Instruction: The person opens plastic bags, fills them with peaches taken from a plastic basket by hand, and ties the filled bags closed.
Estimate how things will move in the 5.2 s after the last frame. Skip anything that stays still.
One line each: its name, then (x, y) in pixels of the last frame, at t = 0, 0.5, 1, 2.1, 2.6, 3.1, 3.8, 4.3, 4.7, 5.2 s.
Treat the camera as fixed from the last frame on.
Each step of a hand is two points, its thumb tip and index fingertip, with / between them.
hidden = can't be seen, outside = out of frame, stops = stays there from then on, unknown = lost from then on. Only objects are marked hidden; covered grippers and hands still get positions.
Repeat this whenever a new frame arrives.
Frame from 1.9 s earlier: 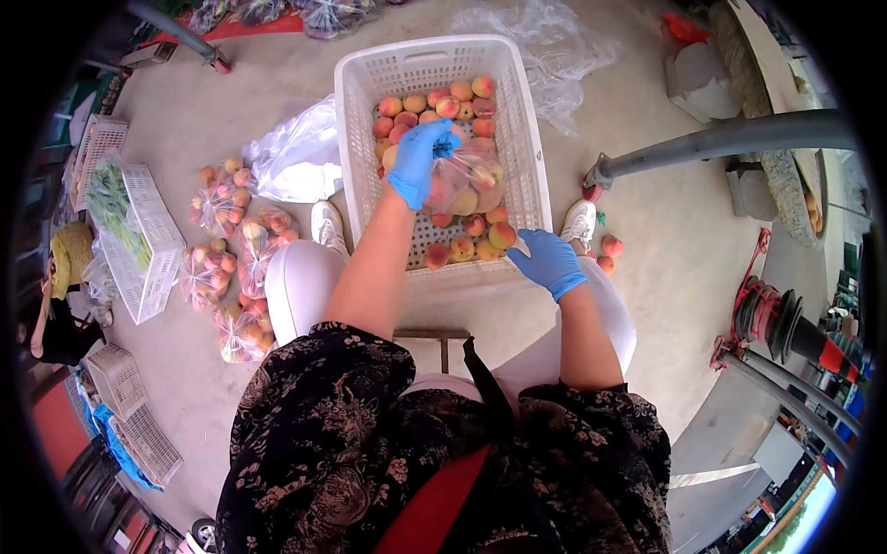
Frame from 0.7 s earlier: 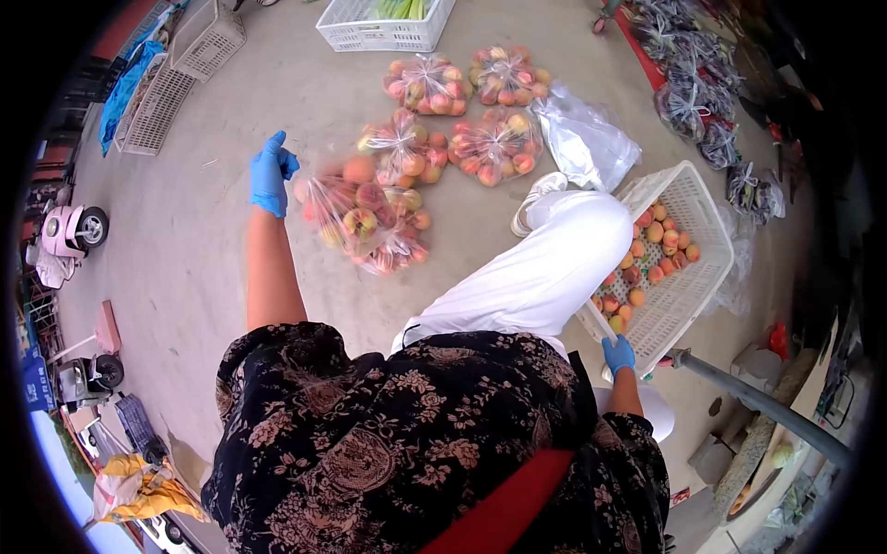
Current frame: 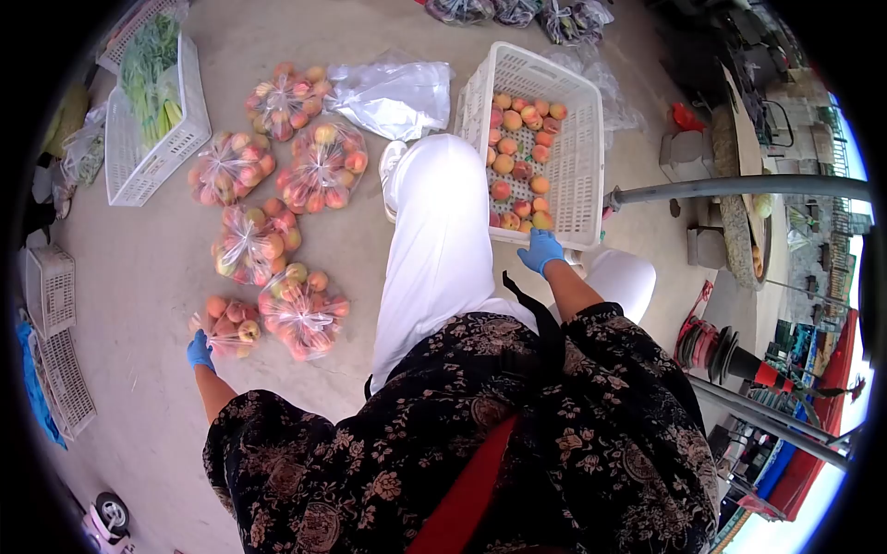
stack of empty white plastic bags: (392, 97) (392, 97) (392, 97) (408, 85) (489, 41) (417, 63) (455, 99) stops
clear plastic bag: hidden hidden hidden hidden (475, 97) (570, 178) (597, 165) (584, 214) (588, 191) (572, 196)
left hand: (200, 327)/(202, 331) (214, 206)/(212, 203) (534, 134)/(525, 127) (378, 74)/(369, 64) (458, 32)/(468, 13) (423, 64)/(410, 34) (586, 145)/(585, 140) (587, 163)/(576, 145) (593, 157)/(591, 130) (534, 173)/(523, 170)
right hand: (520, 250)/(535, 230) (532, 245)/(537, 235) (518, 236)/(531, 233) (515, 234)/(520, 225) (508, 66)/(528, 54) (594, 162)/(585, 162) (593, 218)/(588, 220) (617, 224)/(614, 216) (607, 210)/(602, 218) (626, 197)/(613, 203)

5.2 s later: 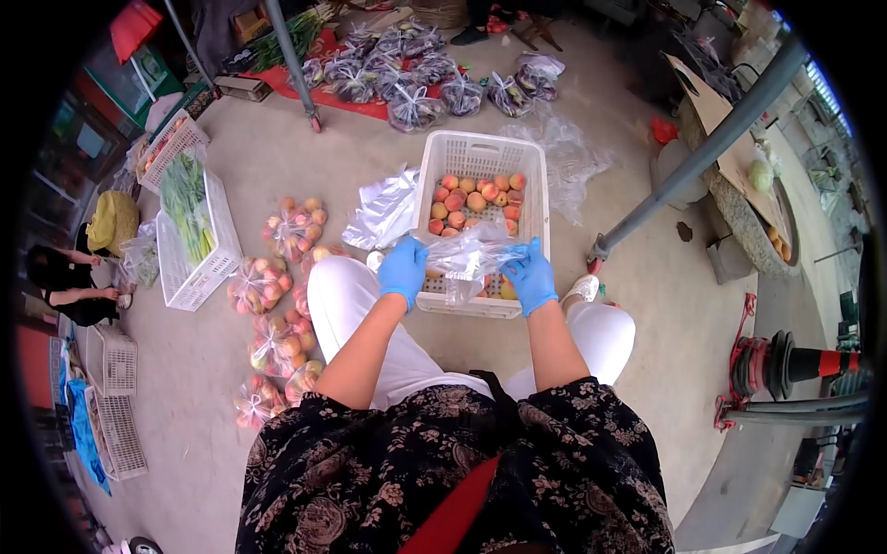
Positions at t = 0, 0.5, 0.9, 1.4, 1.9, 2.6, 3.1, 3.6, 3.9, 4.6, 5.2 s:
clear plastic bag: (468, 258) (483, 244) (462, 270) (454, 153) (430, 171) (427, 159) (444, 165) (456, 165) (450, 160) (438, 160) (445, 160)
red peach with brown bruise: (489, 245) (489, 245) (489, 245) (489, 245) (489, 245) (489, 245) (489, 245) (489, 245) (489, 245) (486, 238) (478, 202)
yellow-orange peach: (469, 240) (469, 240) (469, 240) (469, 240) (469, 240) (469, 240) (469, 240) (469, 240) (469, 240) (467, 233) (498, 191)
yellow-green blushed peach: (509, 288) (509, 288) (509, 288) (509, 288) (509, 288) (502, 268) (494, 247) (502, 174) (472, 186) hidden hidden
red-orange peach: (508, 272) (508, 272) (508, 272) (508, 272) (508, 272) (489, 250) (468, 227) hidden hidden hidden hidden
left hand: (424, 250)/(417, 250) (446, 262)/(422, 203) (392, 238)/(387, 236) (370, 166)/(376, 166) (349, 147)/(360, 143) (368, 151)/(377, 150) (400, 157)/(411, 158) (419, 155)/(427, 162) (413, 145)/(427, 149) (406, 153)/(421, 157) (412, 154)/(427, 156)
right hand: (533, 238)/(518, 249) (536, 224)/(526, 227) (539, 245)/(538, 243) (525, 174)/(527, 176) (512, 172)/(501, 182) (502, 272)/(513, 267) (472, 210)/(455, 217) (498, 171)/(500, 171) (467, 170)/(477, 172) (455, 232)/(478, 230) (509, 184)/(479, 182)

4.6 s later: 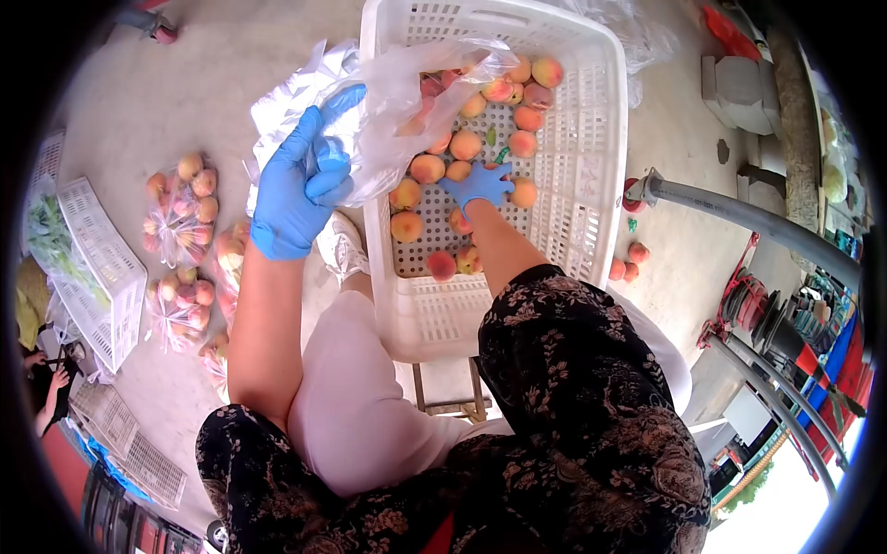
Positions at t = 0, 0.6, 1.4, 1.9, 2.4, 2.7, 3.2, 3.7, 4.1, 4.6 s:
clear plastic bag: (413, 104) (439, 112) (397, 109) (403, 90) (420, 94) (415, 100) (395, 96) (394, 102) (414, 121) (472, 117)
red peach with brown bruise: (491, 175) (498, 157) (463, 87) (419, 123) (375, 140) (368, 145) (391, 118) (394, 107) (466, 110) (632, 245)
yellow-orange peach: (459, 172) (551, 154) (521, 87) (490, 100) (487, 116) (431, 94) hidden hidden hidden hidden
left hand: (312, 110)/(359, 96) (332, 118)/(377, 101) (326, 123)/(365, 103) (399, 115)/(419, 89) (340, 111)/(386, 95) (323, 106)/(371, 93) (344, 124)/(368, 92) (374, 131)/(365, 86) (354, 125)/(374, 98) (372, 155)/(372, 125)
right hand: (441, 181)/(479, 165) (583, 154)/(511, 132) (557, 94)/(495, 54) (538, 83)/(422, 94) (506, 113)/(467, 94) (439, 85)/(438, 81) (407, 119)/(396, 70) (395, 129)/(393, 61) (475, 150)/(477, 69) (629, 249)/(639, 240)

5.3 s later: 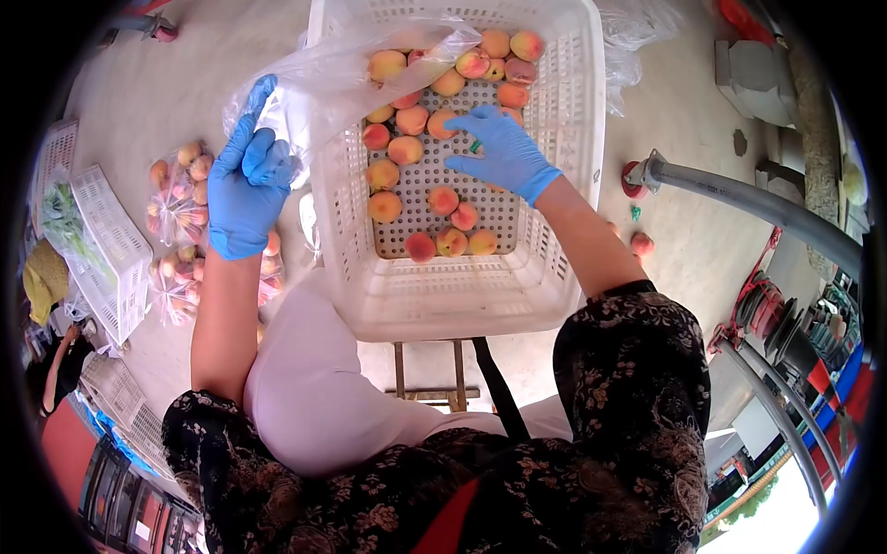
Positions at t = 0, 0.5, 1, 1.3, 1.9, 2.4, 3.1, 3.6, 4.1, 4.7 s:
clear plastic bag: (374, 76) (320, 70) (332, 69) (333, 56) (351, 55) (398, 79) (438, 80) (405, 78) (333, 109) (332, 82)
large red-orange peach: (405, 150) (404, 146) (455, 79) (381, 97) (368, 102) (545, 147) (614, 234) (618, 237) hidden hidden
orange peach: (442, 125) (430, 119) (406, 91) (419, 103) (447, 130) (472, 155) (529, 149) (570, 147) hidden hidden
red-yellow peach: (443, 199) (443, 199) (443, 199) (443, 199) (443, 199) (443, 199) (443, 199) (443, 199) (443, 199) (476, 162)
left hand: (248, 131)/(274, 86) (242, 135)/(274, 102) (267, 138)/(289, 103) (367, 145)/(334, 69) (368, 137)/(344, 84) (337, 130)/(345, 105) (372, 133)/(377, 120) (328, 131)/(335, 90) (280, 141)/(301, 108) (271, 144)/(289, 108)
right hand: (455, 165)/(455, 131) (396, 164)/(409, 126) (482, 79)/(423, 55) (377, 98)/(391, 80) (367, 92)/(381, 84) (595, 119)/(494, 115) (628, 224)/(646, 230) (599, 174)/(583, 168) (453, 183)/(475, 164) (462, 170)/(477, 152)

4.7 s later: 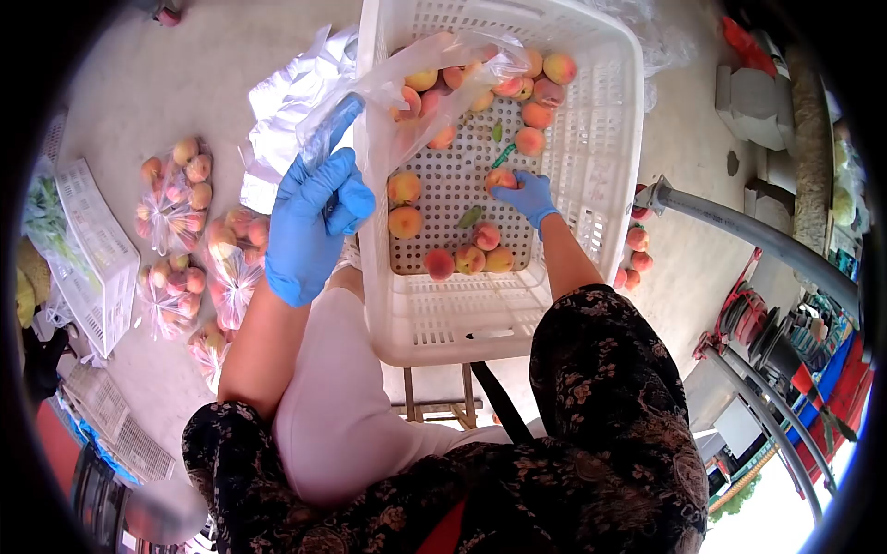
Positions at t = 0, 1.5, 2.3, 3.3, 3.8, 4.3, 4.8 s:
clear plastic bag: (423, 94) (423, 96) (408, 106) (401, 116) (401, 95) (406, 86) (414, 83)
yellow-orange peach: (405, 222) (405, 222) (405, 222) (405, 222) (453, 195) (453, 73) (483, 55)
yellow peach: (403, 187) (403, 187) (403, 187) (403, 187) (410, 148) (419, 97) (431, 82)
left hand: (344, 157)/(358, 114) (368, 152)/(396, 113) (313, 140)/(352, 107) (290, 136)/(340, 96) (294, 142)/(342, 104) (286, 133)/(333, 97) (272, 126)/(319, 93)
right hand: (493, 191)/(504, 172) (464, 99)/(469, 75) (458, 251)/(470, 230) (419, 230)/(412, 201) (455, 200)/(449, 180) (447, 93)/(464, 45) (488, 61)/(492, 47)

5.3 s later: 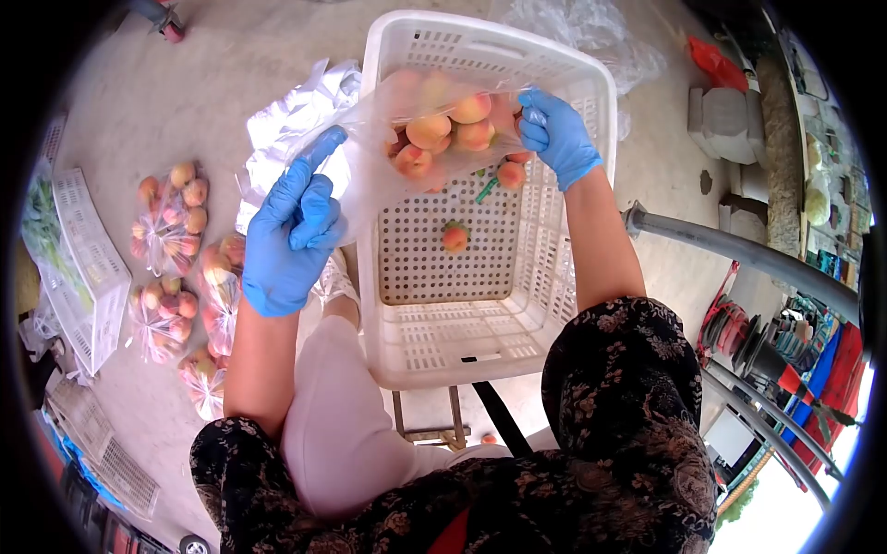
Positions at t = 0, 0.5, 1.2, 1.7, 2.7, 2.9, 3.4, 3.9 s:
clear plastic bag: (432, 132) (509, 304) (472, 260) (427, 251) (462, 257) (465, 253) (441, 248) (424, 251)
left hand: (302, 167)/(343, 137) (393, 308)/(430, 302) (402, 269)/(426, 281) (403, 270)/(426, 276) (402, 262)/(431, 264) (400, 262)/(427, 268) (380, 234)/(414, 241) (381, 241)/(411, 250)
right hand: (530, 95)/(529, 107) (630, 292)/(618, 304) (558, 281)/(561, 277) (432, 193)/(419, 167) (453, 248)/(458, 236) (519, 168)/(513, 168) (449, 191)/(481, 169) (415, 192)/(434, 170)

